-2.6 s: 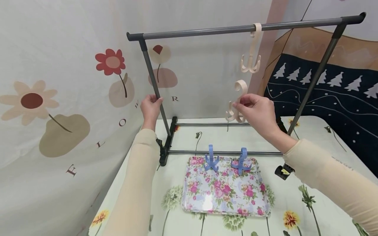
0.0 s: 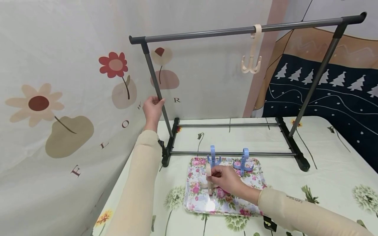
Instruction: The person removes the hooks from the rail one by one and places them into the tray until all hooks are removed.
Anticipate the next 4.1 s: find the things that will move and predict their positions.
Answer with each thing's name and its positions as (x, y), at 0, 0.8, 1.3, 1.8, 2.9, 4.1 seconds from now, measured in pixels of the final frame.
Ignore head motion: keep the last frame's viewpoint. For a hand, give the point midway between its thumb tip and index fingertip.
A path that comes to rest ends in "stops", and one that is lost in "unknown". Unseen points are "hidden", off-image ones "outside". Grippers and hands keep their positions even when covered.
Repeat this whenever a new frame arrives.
right hand: (203, 180) (203, 179) (208, 166) (220, 131) (250, 61) (247, 47)

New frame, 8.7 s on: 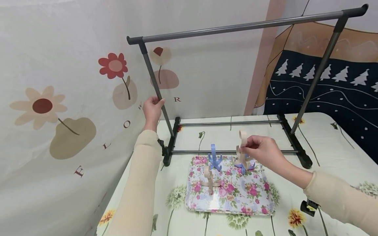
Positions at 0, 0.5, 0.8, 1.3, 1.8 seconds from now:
beige plastic multi-prong hook: (243, 151) (242, 167) (241, 174) (240, 178) (240, 179)
right hand: (237, 150) (236, 167) (235, 173) (233, 176) (233, 175)

